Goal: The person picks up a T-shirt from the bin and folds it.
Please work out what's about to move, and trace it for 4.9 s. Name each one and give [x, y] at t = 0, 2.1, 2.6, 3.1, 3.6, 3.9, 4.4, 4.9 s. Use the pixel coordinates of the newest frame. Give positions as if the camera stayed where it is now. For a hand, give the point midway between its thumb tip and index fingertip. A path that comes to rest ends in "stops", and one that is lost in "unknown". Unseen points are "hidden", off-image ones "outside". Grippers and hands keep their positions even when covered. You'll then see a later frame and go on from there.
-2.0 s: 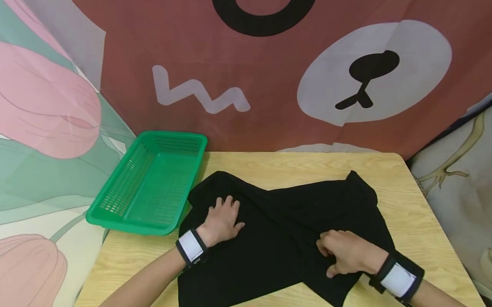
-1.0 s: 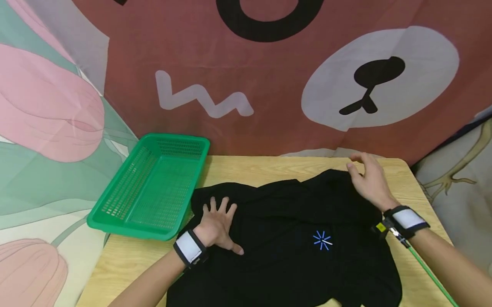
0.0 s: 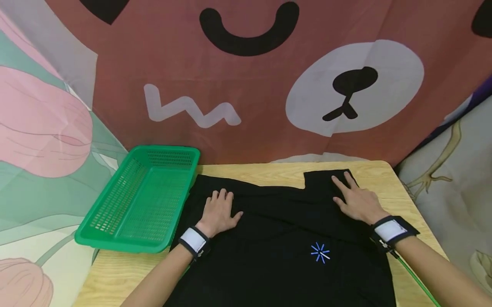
black T-shirt: [281, 247] [284, 248] [287, 244] [287, 241] [284, 237] [282, 235] [282, 238] [281, 245]
left hand: [239, 205] [247, 213] [241, 196] [256, 205] [303, 282] [294, 268] [221, 227] unknown

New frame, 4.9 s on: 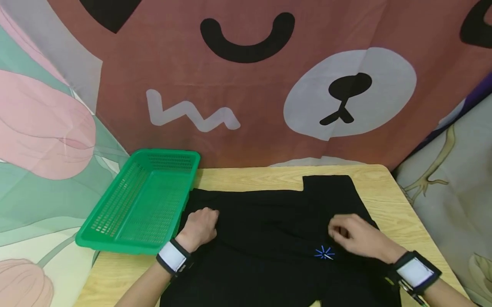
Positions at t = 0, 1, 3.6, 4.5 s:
black T-shirt: [280, 247] [282, 242] [283, 237] [285, 222]
right hand: [333, 230] [325, 185] [369, 297] [352, 221]

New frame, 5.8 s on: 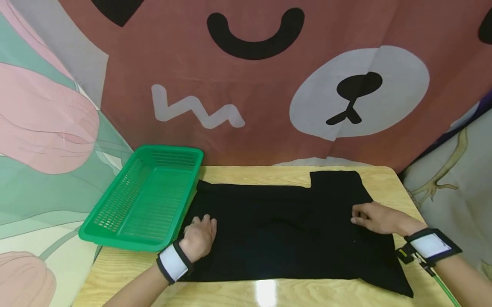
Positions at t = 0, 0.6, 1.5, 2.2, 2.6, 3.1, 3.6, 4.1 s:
black T-shirt: [288, 230] [288, 230] [287, 230] [288, 231] [288, 234] [287, 239] stops
right hand: [354, 221] [344, 175] [350, 176] [361, 181] [362, 205] [375, 225] [351, 227] [313, 243]

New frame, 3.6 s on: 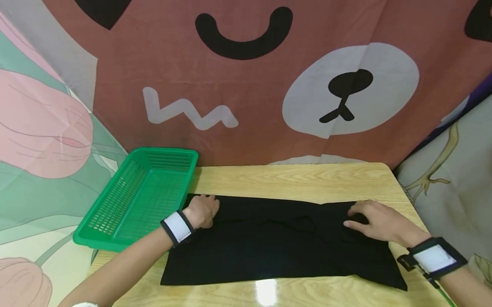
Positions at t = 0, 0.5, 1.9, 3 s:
black T-shirt: [283, 239] [283, 242] [270, 236] [271, 238]
left hand: [216, 216] [255, 240] [280, 272] [274, 287]
right hand: [345, 224] [309, 241] [281, 218] [266, 214]

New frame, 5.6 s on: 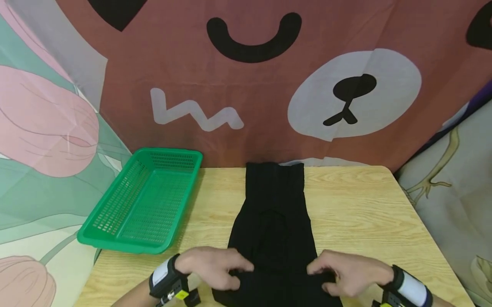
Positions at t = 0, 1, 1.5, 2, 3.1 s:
left hand: [249, 288] [255, 265] [251, 290] outside unknown
right hand: [322, 291] [290, 263] [291, 297] outside unknown

